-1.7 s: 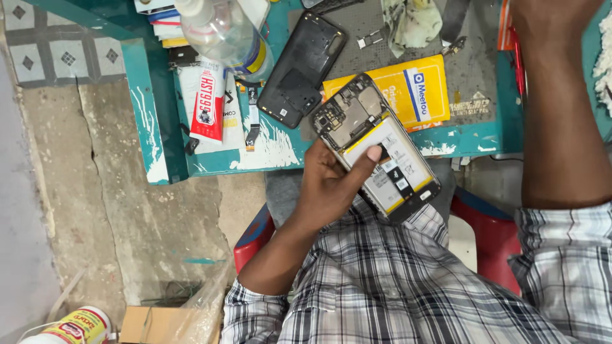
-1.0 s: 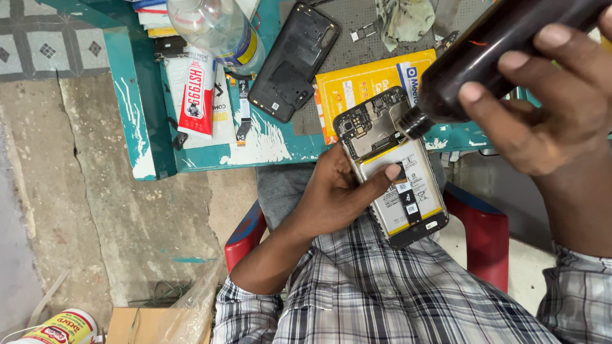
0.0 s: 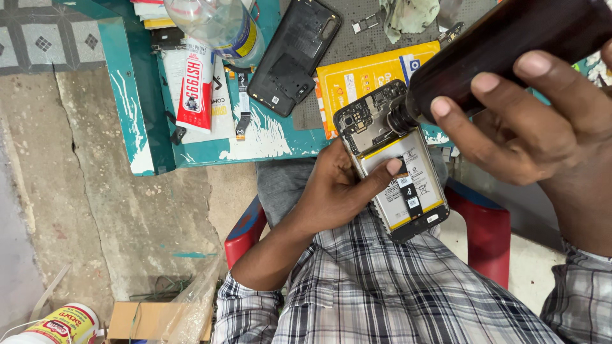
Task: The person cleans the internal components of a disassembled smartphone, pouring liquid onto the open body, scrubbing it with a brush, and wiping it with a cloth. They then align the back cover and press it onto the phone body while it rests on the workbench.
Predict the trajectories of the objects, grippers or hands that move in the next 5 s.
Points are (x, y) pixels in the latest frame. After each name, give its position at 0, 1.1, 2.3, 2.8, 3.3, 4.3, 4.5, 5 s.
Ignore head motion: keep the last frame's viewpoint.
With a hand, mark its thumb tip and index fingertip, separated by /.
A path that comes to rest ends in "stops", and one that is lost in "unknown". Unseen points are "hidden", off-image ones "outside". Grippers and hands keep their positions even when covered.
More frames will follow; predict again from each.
open smartphone body: (392, 161) (376, 140) (397, 122) (421, 130) (420, 103) (388, 136) (392, 134) (414, 143)
dark brown bottle: (502, 53) (497, 60) outside hidden hidden hidden hidden hidden
green and black toothbrush: hidden hidden hidden hidden outside (476, 114) (479, 112) (505, 83)
left hand: (395, 166)/(395, 136) (376, 141)/(374, 118) (395, 125)/(386, 103) (417, 130)/(405, 107) (416, 105)/(408, 83) (394, 141)/(385, 119) (400, 140)/(392, 118) (416, 155)/(410, 128)
right hand: (469, 96)/(446, 107) (488, 103)/(469, 98) (589, 6)/outside unknown

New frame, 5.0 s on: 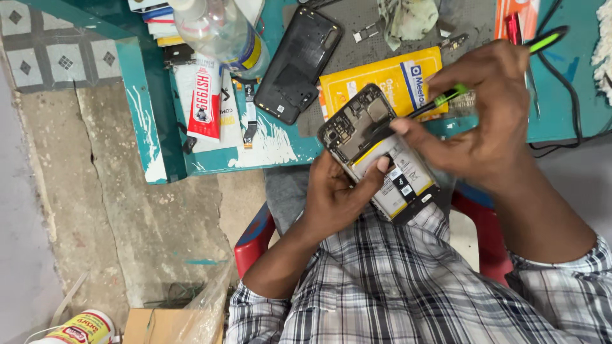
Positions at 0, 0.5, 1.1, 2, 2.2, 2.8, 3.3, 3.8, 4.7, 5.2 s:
open smartphone body: (380, 153) (367, 158) (370, 154) (372, 161) (377, 158) (375, 147) (367, 145) (359, 141) (359, 134) (361, 140)
green and black toothbrush: (459, 91) (473, 89) (469, 101) (439, 96) (443, 93) (438, 104) (422, 81) (406, 92) (421, 58) (415, 90)
left hand: (382, 165)/(375, 137) (369, 169)/(361, 141) (375, 168)/(367, 140) (376, 170)/(370, 143) (379, 167)/(372, 140) (379, 162)/(371, 134) (369, 156)/(359, 130) (364, 154)/(355, 130) (360, 148)/(350, 125) (362, 150)/(349, 125)
right hand: (392, 128)/(429, 89) (418, 116)/(477, 62) (420, 127)/(443, 82) (375, 135)/(392, 66) (381, 128)/(399, 60) (386, 129)/(415, 51) (372, 120)/(400, 58) (352, 119)/(373, 33) (347, 115)/(383, 24) (373, 117)/(405, 44)

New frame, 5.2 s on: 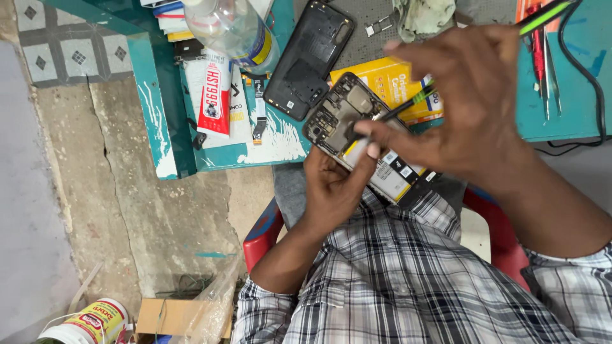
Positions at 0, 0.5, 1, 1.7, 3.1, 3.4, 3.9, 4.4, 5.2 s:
open smartphone body: (371, 140) (363, 141) (377, 139) (370, 139) (404, 151) (403, 148) (403, 147) (402, 150) (409, 151)
green and black toothbrush: (430, 90) (449, 103) (499, 70) (447, 74) (515, 54) stops
left hand: (373, 151)/(360, 124) (367, 150)/(354, 128) (377, 150)/(363, 129) (371, 155)/(357, 131) (418, 177)/(410, 147) (415, 174)/(409, 146) (413, 173)/(403, 138) (413, 174)/(405, 145) (412, 169)/(405, 138)
right hand: (384, 118)/(422, 42) (386, 143)/(429, 71) (423, 117)/(495, 36) (375, 127)/(420, 52) (417, 155)/(435, 95) (414, 145)/(431, 92) (412, 143)/(431, 94) (409, 146)/(428, 98) (439, 147)/(432, 109)

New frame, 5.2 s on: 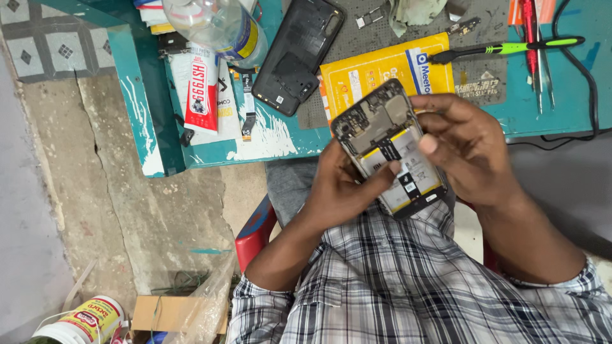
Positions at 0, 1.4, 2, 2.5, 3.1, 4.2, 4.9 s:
open smartphone body: (389, 148) (382, 151) (402, 144) (404, 141) (400, 135) (388, 141) (391, 138)
left hand: (393, 167)/(385, 134) (375, 146)/(378, 132) (358, 129)/(342, 59) (366, 125)/(329, 59) (369, 116)/(327, 40) (351, 125)/(293, 39) (352, 114)/(292, 44)
right hand: (419, 144)/(412, 103) (399, 140)/(398, 110) (448, 152)/(440, 124) (451, 149)/(445, 118) (444, 146)/(435, 115) (436, 147)/(428, 112) (437, 148)/(432, 108)

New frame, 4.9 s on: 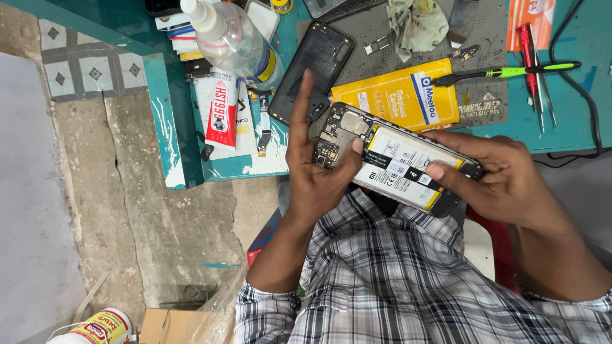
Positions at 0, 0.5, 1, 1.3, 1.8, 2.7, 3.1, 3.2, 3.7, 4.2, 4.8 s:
open smartphone body: (397, 160) (401, 160) (391, 156) (404, 120) (398, 106) (402, 110) (398, 114) stops
yellow Meetou packet: (396, 97) (396, 97) (396, 97) (396, 97) (388, 93) (399, 106) stops
left hand: (359, 142)/(308, 85) (361, 142)/(340, 94) (360, 126)/(337, 90) (356, 134)/(316, 100) (353, 128)/(340, 103) (367, 124)/(355, 100) (371, 121)/(356, 94) (367, 119)/(352, 92) (354, 119)/(338, 92) (352, 129)/(335, 100) (349, 139)/(332, 109)
right hand: (436, 171)/(431, 136) (439, 171)/(432, 138) (425, 156)/(417, 132) (426, 108)/(416, 87) (405, 123)/(395, 52) (388, 98)/(403, 64) (355, 54)/(361, 47) (347, 53)/(353, 46) (323, 58)/(330, 51) (329, 78)/(335, 69) (325, 80)/(335, 74)

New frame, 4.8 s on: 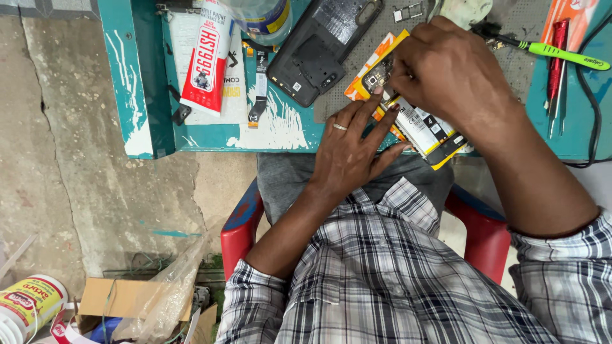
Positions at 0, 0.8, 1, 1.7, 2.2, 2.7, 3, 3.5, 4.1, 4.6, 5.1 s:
green and black toothbrush: (539, 49) (539, 49) (539, 49) (562, 48) (471, 119) (494, 105) (470, 144) (424, 154) (475, 146) (559, 94) (502, 110)
tiny dark phone component: hidden (417, 110) (440, 115) (448, 122) (470, 160) (469, 163) (471, 166) (467, 182) (476, 177) (486, 199) (472, 176)
left hand: (405, 147)/(393, 109) (412, 128)/(409, 101) (421, 124)/(423, 109) (437, 134)/(438, 118) (459, 164)/(435, 123) (458, 167)/(426, 117) (460, 176)/(426, 123) (456, 187)/(418, 134) (465, 184)/(429, 117) (473, 207)/(457, 142) (465, 181)/(426, 113)
right hand: (397, 74)/(411, 69) (426, 109)/(431, 106) (463, 118)/(464, 112) outside (486, 133)/(507, 152) (532, 104)/(546, 133) (534, 158)/(534, 144) (510, 192)/(508, 173) (569, 190)/(559, 165) (534, 183)/(526, 171) (523, 166)/(526, 168)

